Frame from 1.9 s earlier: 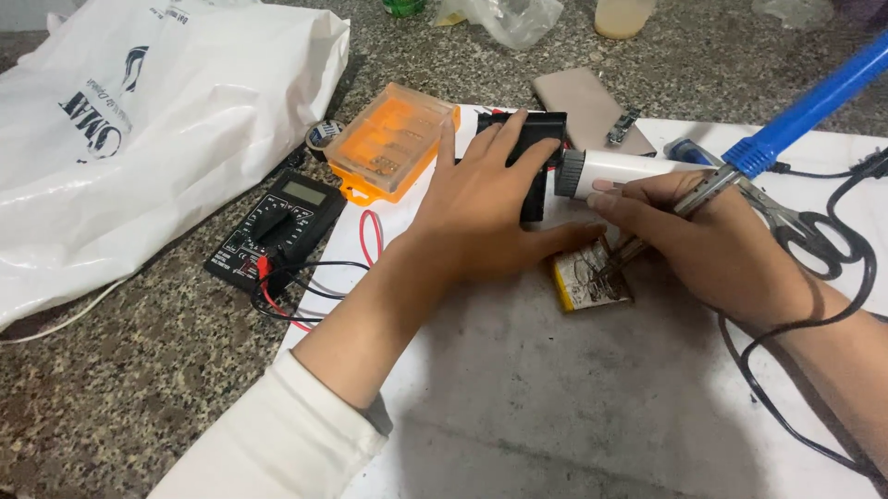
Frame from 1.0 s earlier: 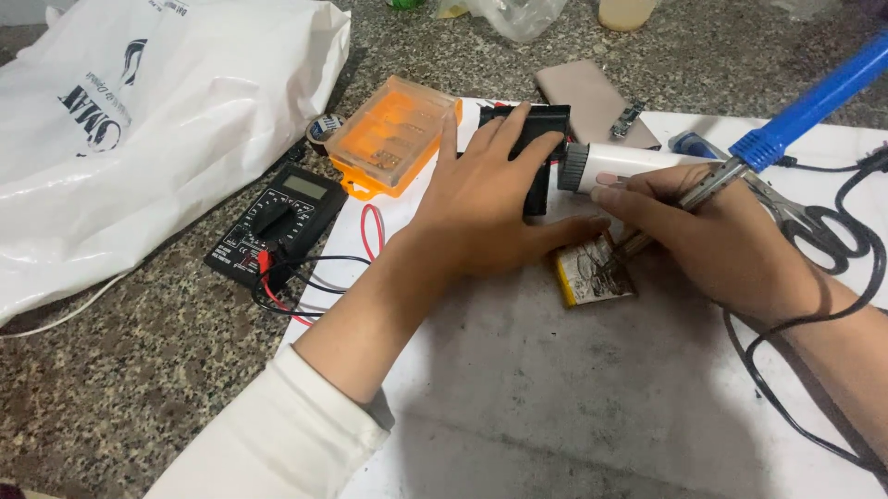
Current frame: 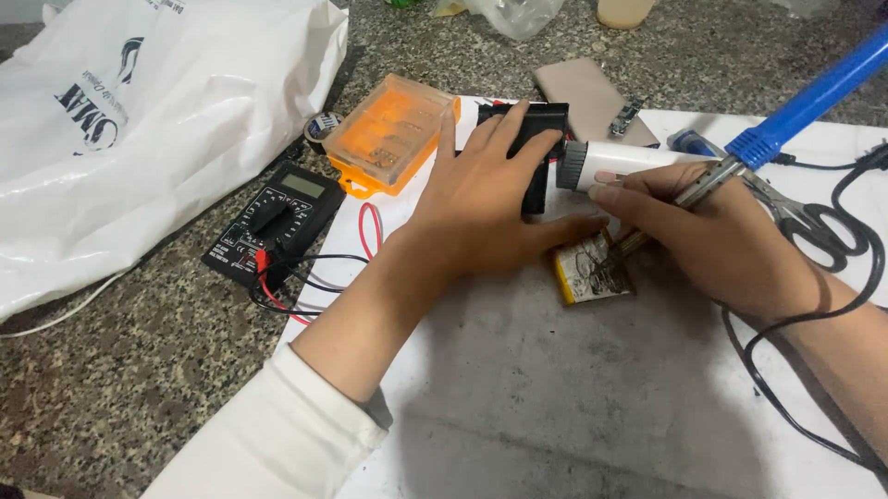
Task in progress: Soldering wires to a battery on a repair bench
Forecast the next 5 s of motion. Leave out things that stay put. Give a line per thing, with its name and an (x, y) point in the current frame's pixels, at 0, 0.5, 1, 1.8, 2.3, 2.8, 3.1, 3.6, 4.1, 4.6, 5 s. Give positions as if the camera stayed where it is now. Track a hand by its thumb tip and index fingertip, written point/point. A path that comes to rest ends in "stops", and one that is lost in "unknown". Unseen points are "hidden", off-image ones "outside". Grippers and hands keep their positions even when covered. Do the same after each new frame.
right hand: (600, 192)/(622, 239) (598, 192)/(639, 241) (600, 190)/(631, 241) (605, 187)/(620, 235) (605, 182)/(624, 239) (612, 180)/(607, 223) (599, 190)/(613, 237) (610, 181)/(622, 236) (606, 184)/(640, 234) (605, 182)/(644, 239) (604, 184)/(647, 238)

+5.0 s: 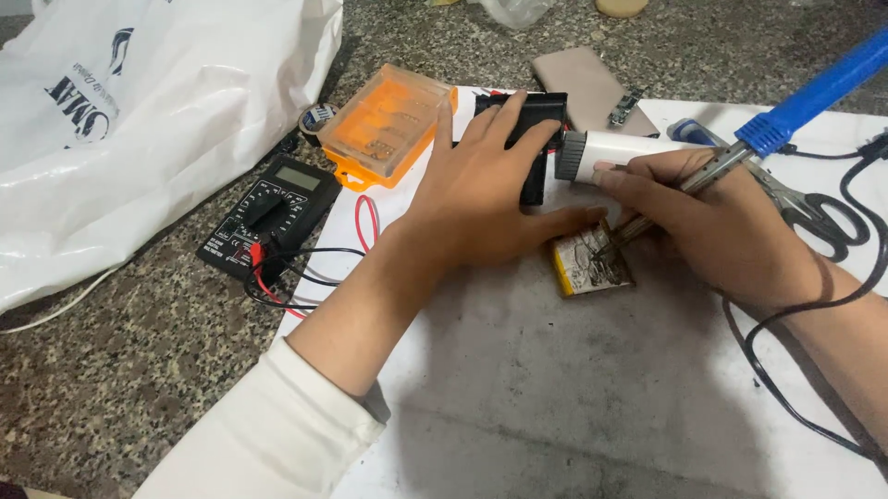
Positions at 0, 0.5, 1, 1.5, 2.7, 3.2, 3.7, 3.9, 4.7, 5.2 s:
right hand: (604, 174)/(647, 228) (605, 174)/(643, 226) (594, 183)/(639, 232) (593, 182)/(647, 233) (591, 187)/(627, 236) (594, 189)/(630, 235) (592, 192)/(600, 229) (593, 195)/(603, 231) (598, 180)/(615, 230) (591, 184)/(632, 234)

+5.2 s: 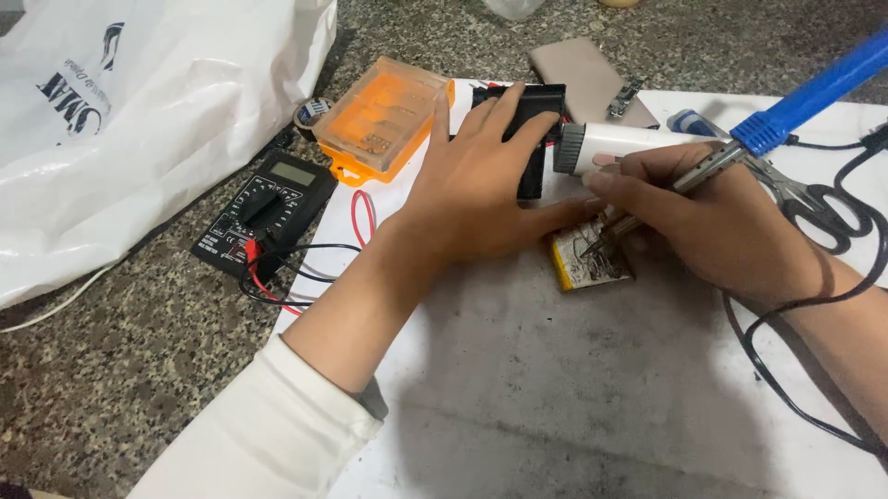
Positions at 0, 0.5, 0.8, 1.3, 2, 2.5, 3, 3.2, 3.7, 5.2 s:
blue-handled soldering iron: (762, 132) (766, 130) (761, 132) (761, 131) (763, 126) (764, 127) (768, 125) (773, 121) (773, 118) (786, 111)
left hand: (597, 205)/(560, 122) (597, 206)/(559, 121) (596, 208)/(560, 124) (596, 206)/(560, 119) (595, 211)/(559, 122) (597, 208)/(559, 120) (595, 210)/(560, 123) (597, 209)/(562, 121) (595, 213)/(558, 117) (624, 287)/(619, 139)
right hand: (590, 176)/(631, 227) (596, 169)/(637, 225) (590, 176)/(644, 224) (592, 176)/(627, 227) (601, 166)/(611, 221) (598, 167)/(620, 225) (602, 163)/(631, 217) (607, 162)/(634, 214) (604, 162)/(633, 215) (614, 156)/(621, 202)

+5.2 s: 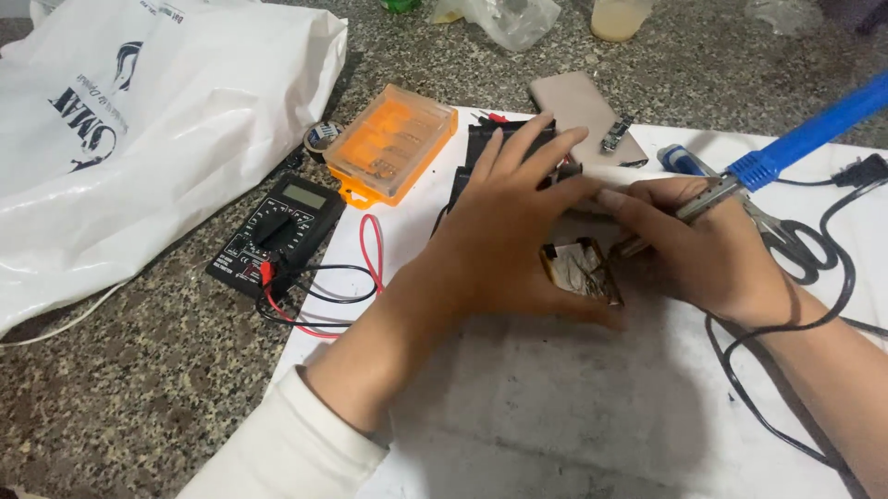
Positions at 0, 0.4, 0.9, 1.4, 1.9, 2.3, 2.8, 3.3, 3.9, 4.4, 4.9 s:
blue-handled soldering iron: (758, 168) (758, 166) (754, 160) (749, 163) (750, 170) (752, 169) (759, 165) (756, 167) (767, 172) (744, 182) (756, 179)
left hand: (614, 320)/(610, 185) (606, 321)/(618, 208) (607, 314)/(613, 210) (598, 309)/(613, 209) (616, 301)/(609, 228) (610, 309)/(617, 218) (607, 307)/(611, 219) (598, 315)/(607, 213) (599, 312)/(606, 218) (597, 312)/(611, 210) (604, 330)/(618, 202)
right hand: (606, 196)/(611, 237) (609, 189)/(622, 237) (608, 190)/(629, 239) (606, 191)/(622, 238) (609, 188)/(641, 241) (608, 188)/(631, 239) (614, 184)/(639, 236) (611, 187)/(625, 236) (620, 175)/(638, 233) (594, 198)/(649, 250) (606, 189)/(650, 237)

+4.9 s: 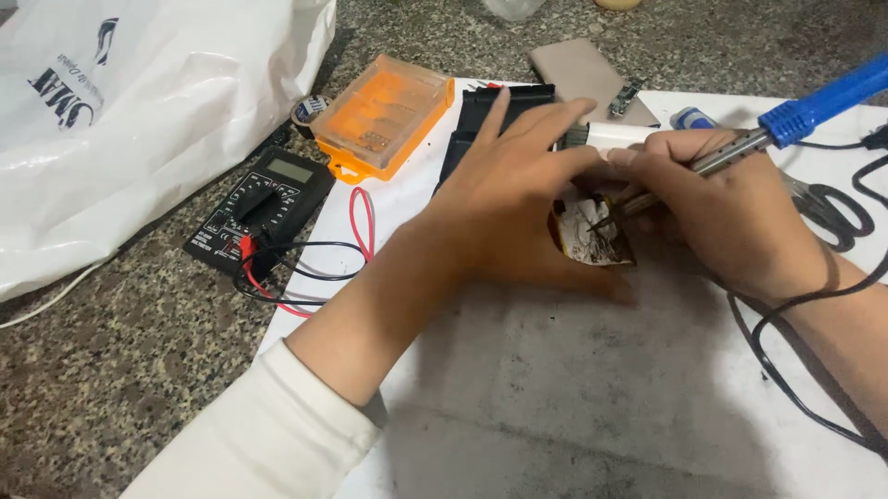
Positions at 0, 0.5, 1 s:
blue-handled soldering iron: (788, 122) (801, 151) (799, 164)
left hand: (617, 303)/(630, 160) (614, 284)/(605, 175) (632, 227)/(634, 163)

